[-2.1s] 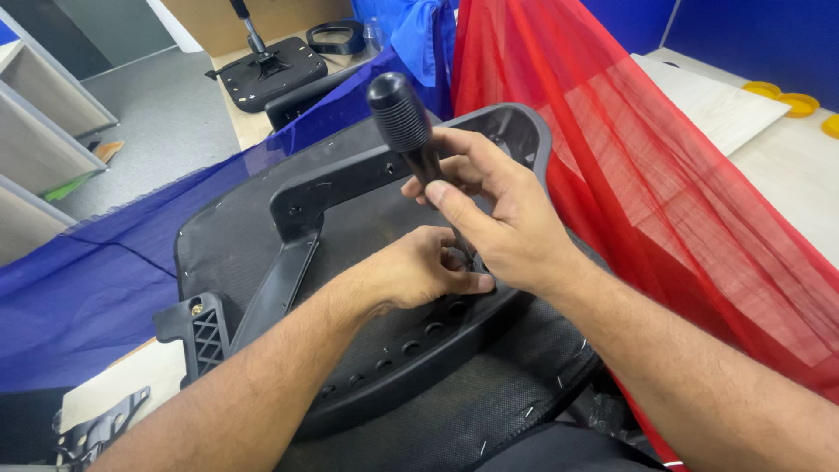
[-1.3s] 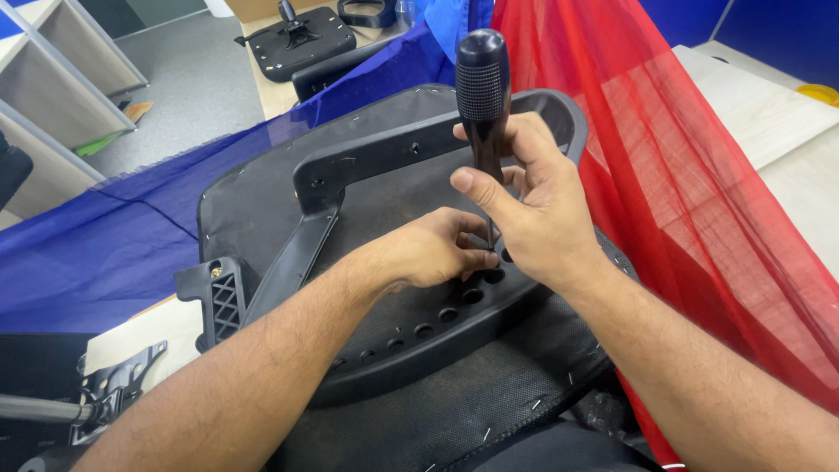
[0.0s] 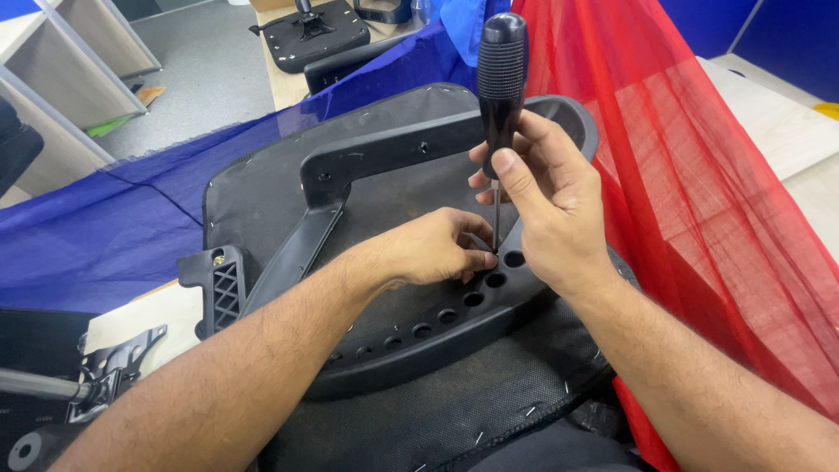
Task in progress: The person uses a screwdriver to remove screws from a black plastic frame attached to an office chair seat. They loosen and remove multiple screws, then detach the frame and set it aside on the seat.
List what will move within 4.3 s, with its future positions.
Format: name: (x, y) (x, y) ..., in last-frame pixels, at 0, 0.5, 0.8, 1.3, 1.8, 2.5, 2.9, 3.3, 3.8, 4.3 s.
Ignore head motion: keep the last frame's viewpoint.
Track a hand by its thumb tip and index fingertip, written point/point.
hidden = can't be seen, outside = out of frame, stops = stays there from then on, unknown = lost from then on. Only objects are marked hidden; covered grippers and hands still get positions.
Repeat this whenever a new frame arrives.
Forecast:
black-handled screwdriver: (499, 131) (573, 98) (559, 101) (558, 117) (497, 144) (362, 259) (342, 290) (324, 272) (274, 341) (290, 278)
black plastic armrest frame with holes: (518, 282) (518, 282) (518, 282) (518, 282) (518, 282) (499, 424) (460, 447) (419, 469) outside outside
small silver screw: (496, 253) (484, 234) (459, 235) (464, 264) (469, 298) stops
left hand: (493, 261)/(492, 250) (478, 267)/(492, 253) (468, 237)/(474, 235) (427, 262)/(429, 247) (420, 256)/(410, 244) (530, 381)/(467, 358) (498, 387)/(440, 364) (458, 389)/(413, 370) (414, 409)/(393, 371) (436, 401)/(399, 375)
right hand: (501, 156)/(492, 119) (571, 109)/(580, 82) (568, 100)/(580, 71) (566, 110)/(572, 67) (498, 144)/(490, 107) (348, 253)/(355, 257) (332, 269)/(315, 255) (337, 257)/(309, 260) (281, 360)/(287, 342) (303, 262)/(283, 259)

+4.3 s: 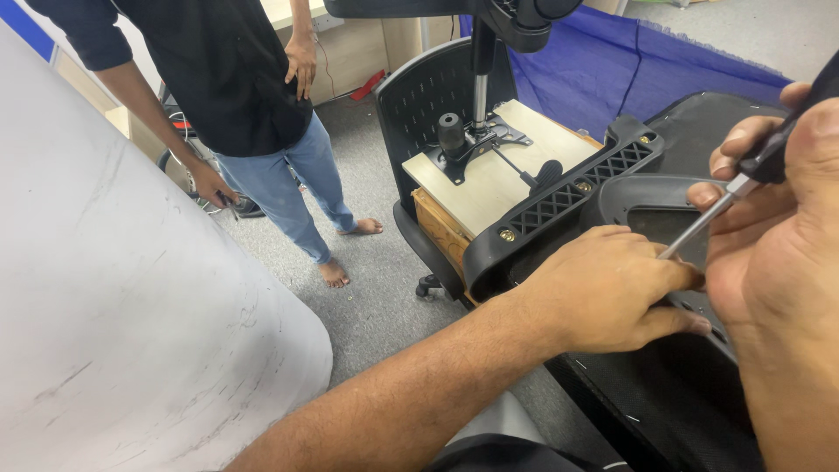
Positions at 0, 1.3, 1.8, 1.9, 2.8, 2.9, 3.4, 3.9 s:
black-handled screwdriver: (773, 155) outside outside outside outside outside outside outside
black plastic armrest frame with holes: (714, 334) (797, 420) outside outside (744, 409) (731, 387) (689, 317) (654, 313)
left hand: (701, 335)/(687, 297) (672, 375)/(732, 330) (625, 348)/(683, 320) (633, 341)/(694, 316) (632, 370)/(731, 349) (624, 346)/(725, 329) (637, 252)/(708, 254) (768, 360)/(739, 348)
right hand: (816, 152)/(786, 141) outside outside outside outside outside outside outside

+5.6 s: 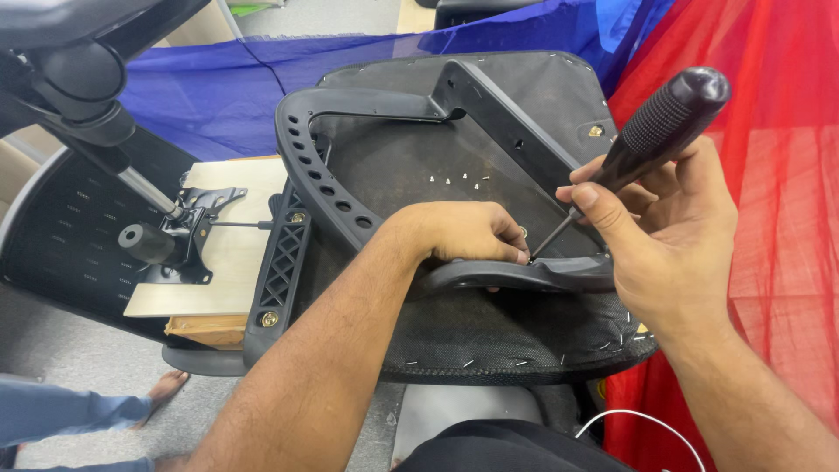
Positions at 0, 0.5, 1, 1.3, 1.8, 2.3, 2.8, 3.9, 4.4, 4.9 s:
black-handled screwdriver: (621, 165) (595, 168) (599, 158) (614, 159) (591, 133) (583, 143) (620, 144) (610, 134) (611, 151) (625, 129)
small silver screw: (531, 261) (528, 262) (532, 262) (534, 254) (535, 248) (533, 252) (531, 257) (535, 244) stops
left hand: (524, 260)/(521, 266) (521, 264)/(518, 271) (523, 267)/(522, 267) (523, 259)/(522, 257) (525, 254)/(520, 256) (519, 239)/(536, 227) (558, 248)/(541, 238) (568, 229)/(574, 197) (556, 210)/(568, 207) (558, 211)/(572, 200)
right hand: (578, 187)/(620, 150) (564, 203)/(607, 137) (566, 186)/(605, 129) (567, 210)/(576, 149) (578, 168)/(575, 104) (564, 151)/(570, 109) (578, 136)/(611, 61) (569, 144)/(581, 86) (556, 149)/(553, 96) (575, 130)/(583, 82)

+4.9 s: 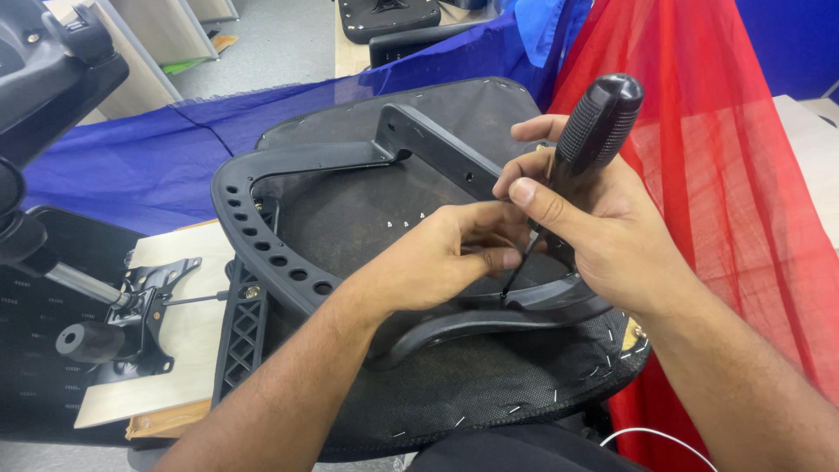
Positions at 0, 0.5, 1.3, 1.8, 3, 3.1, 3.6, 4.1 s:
black-handled screwdriver: (569, 177) (612, 178) (705, 165) (819, 151) (655, 198) (622, 213) (612, 227) (631, 249)
black plastic armrest frame with holes: (334, 302) (334, 302) (334, 302) (334, 302) (334, 302) (334, 302) (410, 312) (412, 282)
small silver screw: (503, 296) hidden hidden hidden hidden hidden (429, 241) (429, 241)
left hand: (521, 261)/(533, 247) (507, 291)/(521, 266) (425, 238)/(420, 224) (436, 219)/(426, 211) (480, 228)/(456, 217) (450, 235)/(431, 220) (305, 241)/(256, 199) (325, 196)/(313, 148)
right hand: (521, 185)/(520, 134) (559, 161)/(552, 127) (665, 119)/(667, 113) (753, 115)/(765, 115) (603, 211)/(606, 202) (581, 230)/(597, 226) (574, 248)/(584, 232) (590, 263)/(601, 259)

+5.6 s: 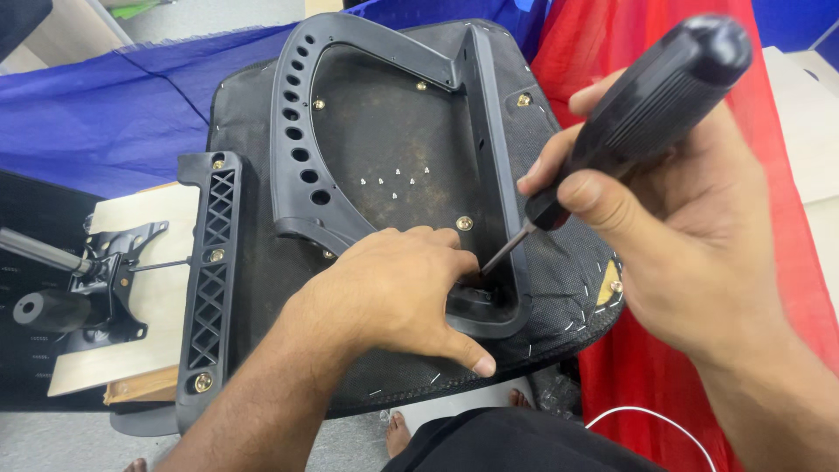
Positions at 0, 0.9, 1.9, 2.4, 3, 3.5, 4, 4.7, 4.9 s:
black-handled screwdriver: (590, 164) (591, 213) (554, 207) (556, 193) (544, 194) (565, 197) (586, 188) (595, 188) (599, 191)
left hand: (479, 375)/(465, 277) (485, 356)/(468, 280) (488, 355)/(469, 280) (487, 356)/(468, 282) (472, 354)/(473, 284) stops
right hand: (571, 191)/(597, 113) (550, 248)/(598, 169) (579, 222)/(607, 108) (570, 182)/(621, 82) (568, 178)/(618, 72) (599, 167)/(615, 86) (645, 147)/(650, 67) (641, 160)/(712, 69) (622, 174)/(685, 69)

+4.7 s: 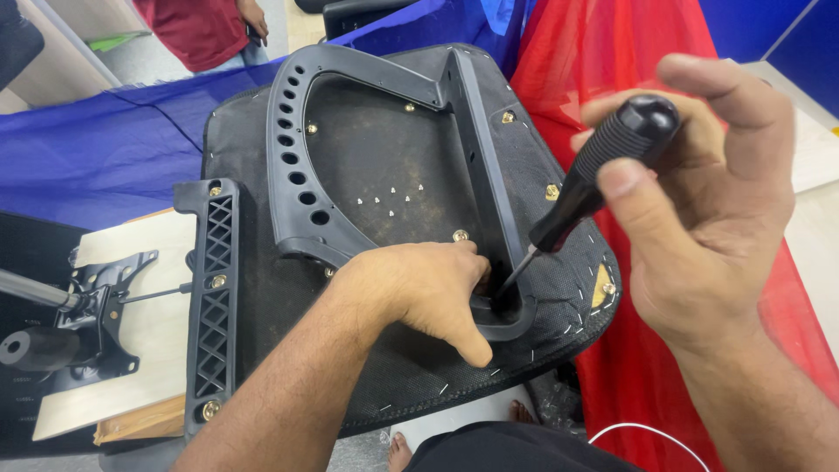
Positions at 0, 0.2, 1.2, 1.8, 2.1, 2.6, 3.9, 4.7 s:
black-handled screwdriver: (577, 199) (581, 202) (573, 189) (575, 194) (596, 191) (631, 160) (712, 123) (553, 303)
small silver screw: hidden hidden hidden hidden hidden (478, 267) (410, 168) (410, 168)
left hand: (471, 360)/(466, 288) (470, 361)/(466, 290) (466, 357)/(465, 283) (470, 356)/(468, 281) (501, 342)/(463, 278) (473, 281)/(473, 265) (393, 135)/(393, 120) (313, 196)/(288, 179)
right hand: (615, 173)/(667, 94) (600, 186)/(644, 94) (617, 161)/(635, 73) (602, 186)/(653, 82) (658, 183)/(691, 83) (701, 154)/(764, 60) (776, 142)/(813, 83) (498, 280)/(517, 220)

